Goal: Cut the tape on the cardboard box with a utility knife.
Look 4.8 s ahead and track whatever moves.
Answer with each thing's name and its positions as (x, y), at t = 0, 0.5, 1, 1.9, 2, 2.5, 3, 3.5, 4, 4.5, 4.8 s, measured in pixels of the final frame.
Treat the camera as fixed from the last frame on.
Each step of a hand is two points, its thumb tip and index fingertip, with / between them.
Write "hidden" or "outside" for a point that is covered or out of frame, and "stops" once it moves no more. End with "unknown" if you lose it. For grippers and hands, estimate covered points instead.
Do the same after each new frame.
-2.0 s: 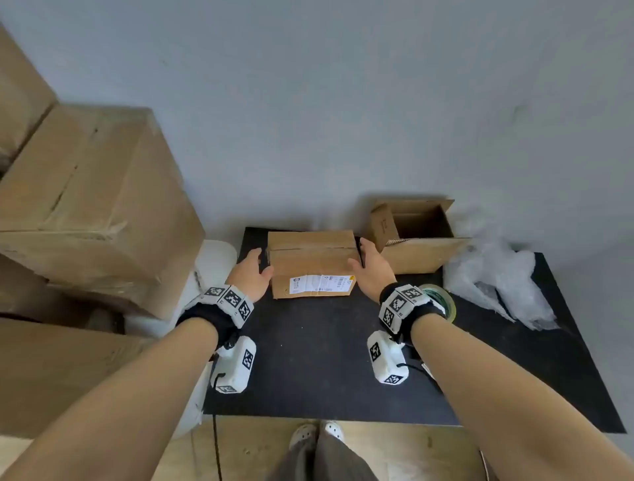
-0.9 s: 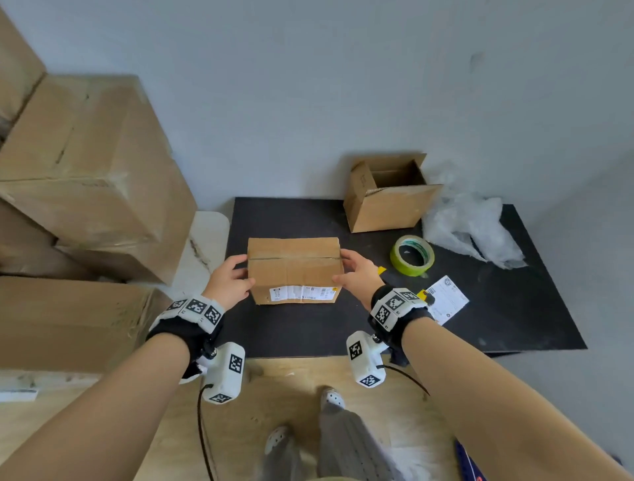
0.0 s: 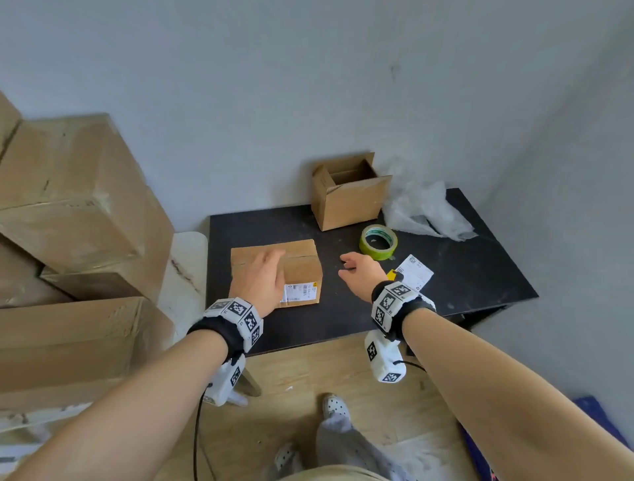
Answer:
yellow and black utility knife: (370, 268) (370, 268) (370, 263) (383, 247) (372, 247) (309, 255) (276, 248) (263, 267) (264, 267) (265, 266) (270, 266)
left hand: (280, 268)/(282, 249) (364, 289)/(357, 289) (360, 296)/(354, 297) (354, 270)/(352, 268) (333, 271)/(333, 270) (249, 293)/(252, 287) (235, 306)/(242, 280) (241, 316)/(249, 288) (240, 326)/(244, 289) (239, 322)/(244, 287) (240, 312)/(245, 279)
right hand: (340, 269)/(341, 255) (393, 276)/(390, 274) (377, 277)/(374, 260) (375, 250)/(379, 242) (364, 253)/(367, 245) (310, 267)/(307, 261) (287, 258)/(276, 247) (302, 296)/(273, 268) (297, 301)/(271, 272) (294, 290)/(271, 267) (296, 285)/(278, 268)

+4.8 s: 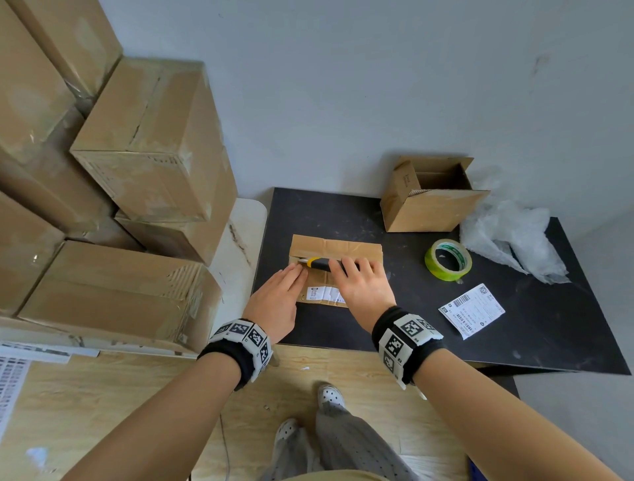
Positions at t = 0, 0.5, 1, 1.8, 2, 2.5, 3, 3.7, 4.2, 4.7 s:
yellow and black utility knife: (333, 265) (336, 270) (351, 269) (396, 278) (405, 280) (371, 274) (394, 276) (433, 288) (422, 291) (421, 291)
left hand: (291, 303)/(302, 270) (298, 302)/(314, 272) (309, 299)/(320, 265) (332, 299)/(344, 273) (329, 302)/(341, 278) (332, 301)/(344, 271) (336, 301)/(347, 275) (360, 280)/(355, 269) (355, 274)/(362, 252) (354, 282)/(359, 251)
right hand: (354, 290)/(340, 267) (354, 295)/(341, 266) (368, 294)/(354, 271) (413, 315)/(402, 277) (421, 317)/(410, 280) (386, 304)/(372, 274) (408, 307)/(397, 278) (445, 307)/(441, 282) (424, 294)/(421, 274) (424, 291)/(416, 273)

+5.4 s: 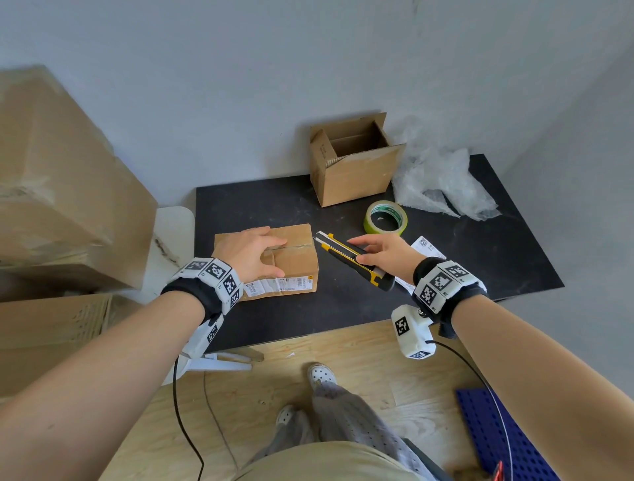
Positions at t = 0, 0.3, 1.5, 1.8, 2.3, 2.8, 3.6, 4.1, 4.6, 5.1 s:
cardboard box with shipping label: (266, 261) (266, 261) (243, 265) (246, 267) (249, 257) (253, 248) (254, 249) (253, 248) (256, 249) (264, 246)
yellow and black utility knife: (355, 260) (356, 263) (359, 277) (356, 269) (354, 257) (339, 239) (333, 245) (336, 252) (342, 256) (363, 262)
left hand: (285, 271)/(286, 237) (285, 271)/(286, 237) (257, 261)/(227, 240) (221, 267)/(271, 238) (231, 278)/(267, 234) (266, 268)/(263, 211) (262, 263)/(261, 213) (263, 262)/(261, 213) (266, 264)/(264, 215) (277, 260)/(281, 223)
right hand: (359, 257)/(348, 240) (360, 259)/(349, 241) (365, 269)/(355, 250) (360, 263)/(353, 243) (358, 255)/(352, 237) (345, 242)/(335, 227) (342, 246)/(330, 229) (344, 251)/(331, 234) (350, 255)/(337, 238) (366, 264)/(364, 255)

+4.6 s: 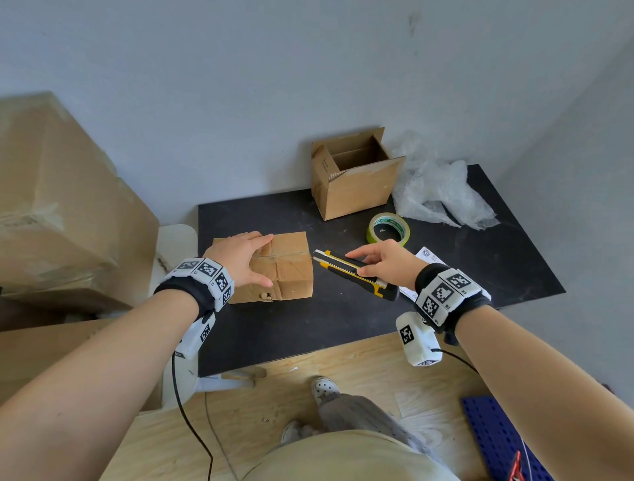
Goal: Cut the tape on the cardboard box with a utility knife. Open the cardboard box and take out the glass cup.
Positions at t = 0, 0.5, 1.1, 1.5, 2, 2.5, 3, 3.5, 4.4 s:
yellow and black utility knife: (356, 274) (374, 277) (345, 302) stops
left hand: (274, 281)/(271, 232) (286, 277)/(288, 240) (269, 296)/(279, 274) (256, 294)/(265, 271) (253, 285)/(265, 261) (250, 284)/(265, 259) (247, 287)/(267, 262) (249, 275)/(238, 238) (242, 277)/(248, 268)
right hand: (359, 270)/(345, 253) (374, 278)/(371, 269) (347, 304)/(352, 294) (346, 282)/(353, 267) (304, 276)/(297, 255) (290, 248)/(297, 227) (306, 226)/(296, 216) (303, 218)/(308, 216) (313, 261)/(315, 248)

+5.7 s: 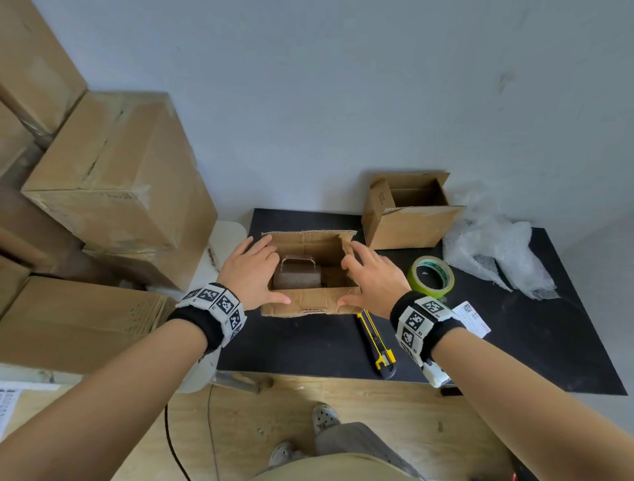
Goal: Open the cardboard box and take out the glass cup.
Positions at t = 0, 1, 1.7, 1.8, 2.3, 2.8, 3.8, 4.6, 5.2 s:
cardboard box with shipping label: (310, 274) (307, 271) (305, 273) (306, 272) (309, 275) (307, 271) (273, 234) stops
clear glass cup with handle: (297, 275) (297, 275) (289, 275) (291, 270) (315, 249) (345, 238) (339, 233) (360, 264) (421, 245)
left hand: (295, 296)/(276, 259) (289, 301)/(268, 244) (290, 298)/(265, 237) (289, 297)/(263, 236) (292, 284)/(271, 251) (315, 297)/(322, 275) (282, 265)/(285, 237) (365, 280)/(348, 244) (428, 257)/(414, 218)
right hand: (337, 301)/(341, 263) (304, 270)/(298, 255) (295, 264)/(294, 256) (297, 260)/(298, 252) (339, 234)/(337, 230) (382, 236)/(378, 229) (373, 220)/(366, 217) (399, 263)/(396, 249) (459, 236)/(455, 231)

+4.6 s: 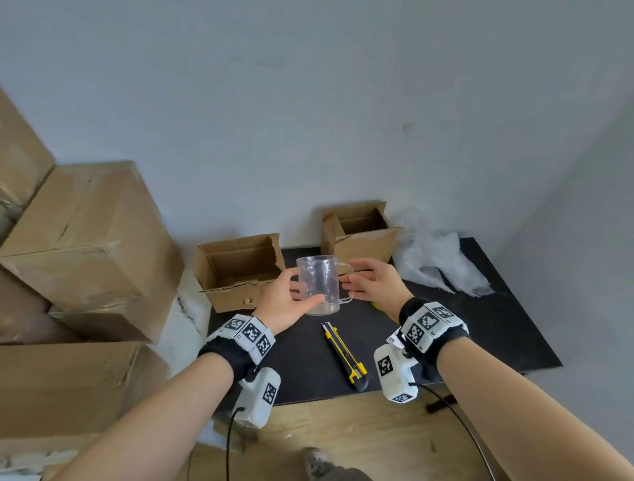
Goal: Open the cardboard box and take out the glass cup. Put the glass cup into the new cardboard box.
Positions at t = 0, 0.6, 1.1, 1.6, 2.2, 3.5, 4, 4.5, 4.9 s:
clear glass cup with handle: (319, 285) (368, 259) (388, 216) (389, 207) (370, 220) (355, 244) (363, 244) hidden hidden
plain cardboard box: (358, 235) (358, 235) (358, 235) (358, 235) (358, 235) (359, 245) (358, 247) stops
left hand: (323, 296)/(306, 268) (373, 269)/(357, 240) (388, 226)/(366, 205) (348, 239)/(355, 228) (345, 263)/(359, 245) (341, 257)/(346, 247) (341, 255)/(339, 247) (339, 245)/(336, 235) (337, 248)/(328, 220)
right hand: (350, 277)/(346, 267) (393, 248)/(391, 246) (407, 208)/(402, 208) (409, 200)/(404, 201) (380, 212)/(379, 207) (363, 234)/(355, 235) (394, 253)/(390, 244) (394, 243)/(392, 238) (392, 247)/(394, 219)

